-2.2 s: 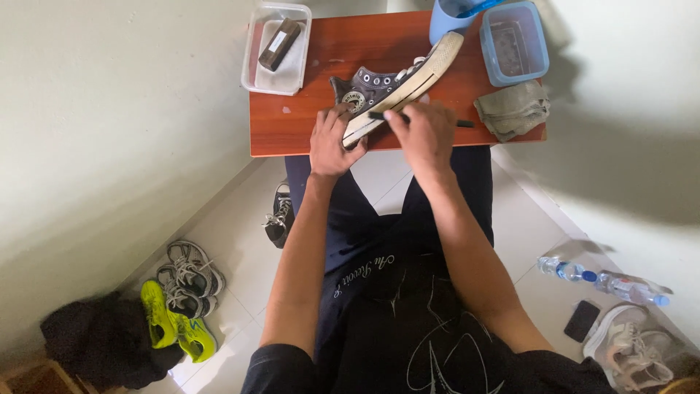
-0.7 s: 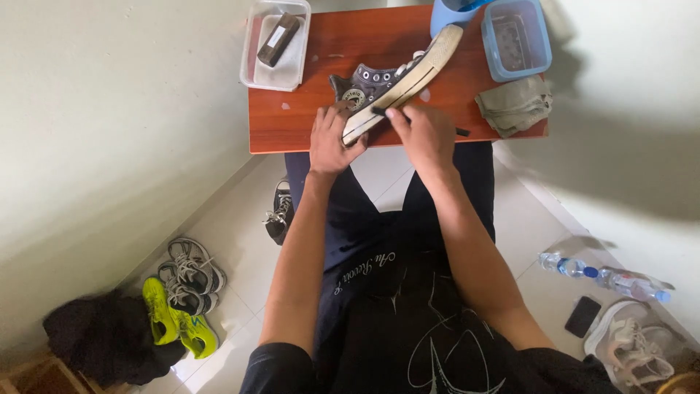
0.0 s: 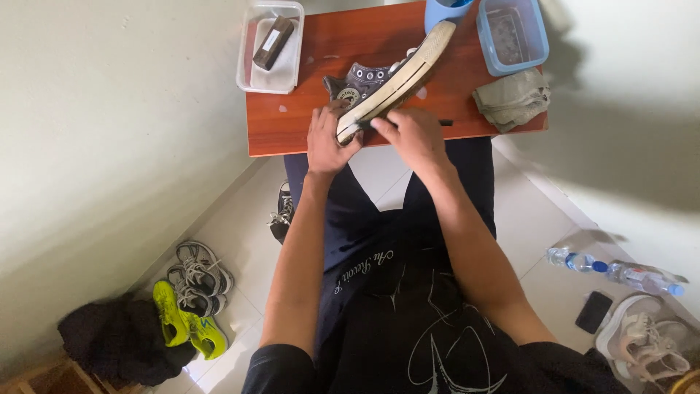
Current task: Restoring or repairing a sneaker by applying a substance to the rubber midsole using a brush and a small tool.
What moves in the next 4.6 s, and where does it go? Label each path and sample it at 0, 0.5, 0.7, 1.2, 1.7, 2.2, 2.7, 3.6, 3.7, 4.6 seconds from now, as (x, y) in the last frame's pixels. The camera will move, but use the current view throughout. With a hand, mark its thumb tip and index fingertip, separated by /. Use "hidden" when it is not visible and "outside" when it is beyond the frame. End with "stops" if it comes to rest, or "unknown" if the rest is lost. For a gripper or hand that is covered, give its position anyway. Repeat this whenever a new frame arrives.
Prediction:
gray high-top sneaker with cream sole: (389, 83) (389, 82) (388, 80) (388, 81) (388, 81) (388, 81) (389, 82) (387, 82) (387, 81) (375, 72)
black toothbrush: (405, 123) (406, 122) (421, 117) (422, 117) (419, 119) (417, 111) (407, 118) (397, 129) (389, 133) (406, 128)
right hand: (371, 119)/(394, 134) (371, 118)/(394, 128) (388, 109)/(408, 123) (395, 108)/(414, 123) (388, 107)/(409, 121) (376, 99)/(398, 114) (373, 107)/(387, 121) (358, 126)/(380, 139) (352, 134)/(374, 142) (375, 118)/(393, 132)

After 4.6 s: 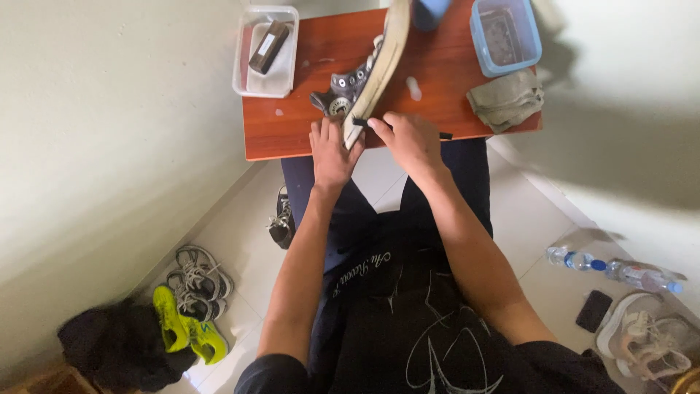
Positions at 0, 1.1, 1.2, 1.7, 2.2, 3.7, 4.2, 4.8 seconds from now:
gray high-top sneaker with cream sole: (371, 74) (374, 60) (373, 60) (372, 61) (376, 75) stops
black toothbrush: (402, 129) (458, 1) (460, 4) (481, 7) (417, 106) (411, 112) (412, 111) (401, 126)
left hand: (362, 133)/(346, 123) (365, 119)/(346, 104) (365, 119)/(346, 103) (365, 123)/(348, 106) (371, 133)/(353, 120) stops
right hand: (371, 121)/(389, 134) (452, 5)/(450, 2) (452, 9)/(452, 6) (456, 19)/(463, 2) (380, 98)/(399, 114) (381, 97)/(398, 116) (380, 92)/(399, 115) (362, 118)/(381, 131)

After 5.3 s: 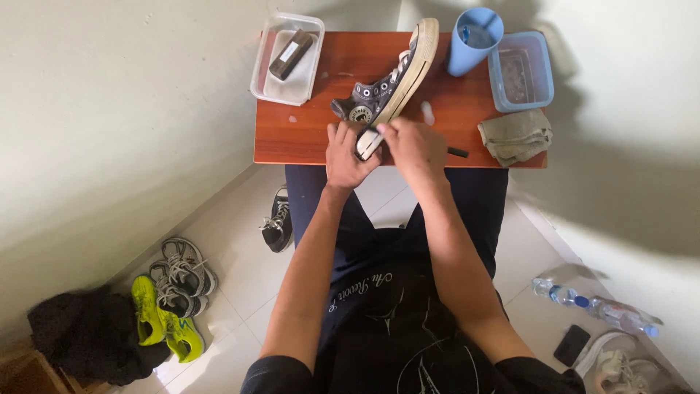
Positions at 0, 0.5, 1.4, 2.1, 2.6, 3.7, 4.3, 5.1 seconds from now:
black toothbrush: (419, 140) (425, 127) (436, 93) (422, 111) (433, 106) (420, 118) (423, 95) (423, 106)
right hand: (380, 124)/(393, 141) (388, 111)/(401, 123) (388, 99)/(405, 102) (382, 118)/(394, 120) (399, 109)/(414, 116) (380, 124)/(398, 129) (384, 89)/(402, 111) (384, 103)/(400, 114)

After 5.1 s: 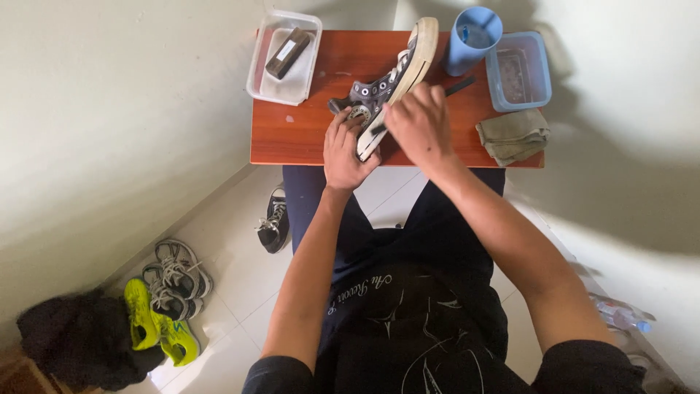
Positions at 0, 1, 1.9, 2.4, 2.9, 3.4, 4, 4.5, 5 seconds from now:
black toothbrush: (423, 106) (419, 116) (414, 116) (422, 103) (415, 102) (406, 110) (422, 112) (412, 122) (427, 109)
right hand: (384, 103)/(400, 114) (381, 120)/(394, 127) (378, 119)/(396, 129) (387, 97)/(402, 111) (376, 103)/(383, 111) (368, 109)/(382, 120) (385, 113)/(394, 120) (378, 122)/(391, 133) (393, 106)/(401, 120)

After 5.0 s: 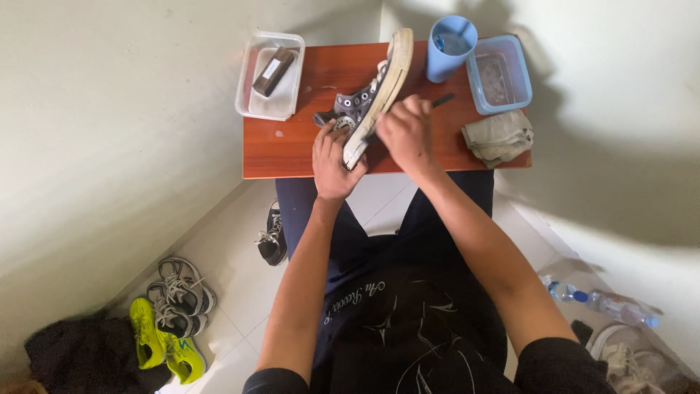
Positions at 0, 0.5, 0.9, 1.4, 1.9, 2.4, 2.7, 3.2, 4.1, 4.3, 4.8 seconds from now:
black toothbrush: (410, 115) (416, 114) (414, 116) (412, 114) (402, 116) (415, 98) (411, 104) (417, 107) (415, 108) (397, 120) (399, 114)
right hand: (378, 114)/(387, 127) (395, 103)/(402, 122) (393, 104)/(401, 124) (389, 105)/(397, 123) (370, 112)/(382, 127) (384, 87)/(395, 105) (379, 99)/(389, 112) (391, 97)/(401, 115) (384, 103)/(395, 117) (361, 125)/(376, 135) (363, 112)/(380, 126)

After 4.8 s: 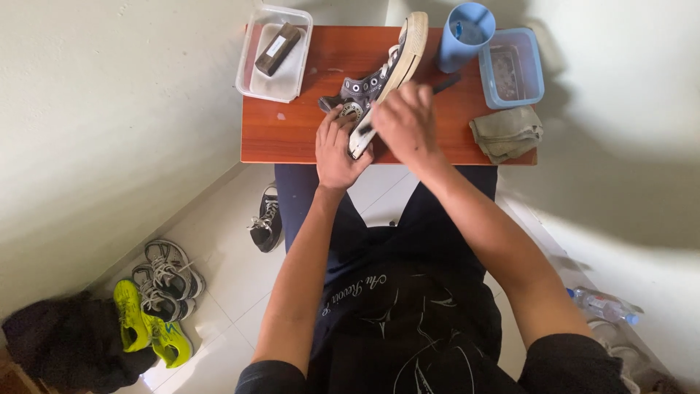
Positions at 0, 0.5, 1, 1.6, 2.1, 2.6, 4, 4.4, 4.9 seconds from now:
black toothbrush: (410, 104) (418, 93) (419, 93) (421, 103) (423, 105) (419, 111) (406, 105) (398, 101) (403, 108)
right hand: (372, 99)/(390, 115) (380, 85)/(394, 100) (380, 83)/(392, 100) (392, 94)/(403, 110) (395, 97)/(406, 115) (386, 106)/(398, 121) (366, 96)/(385, 110) (360, 99)/(376, 112) (399, 100)/(411, 123)

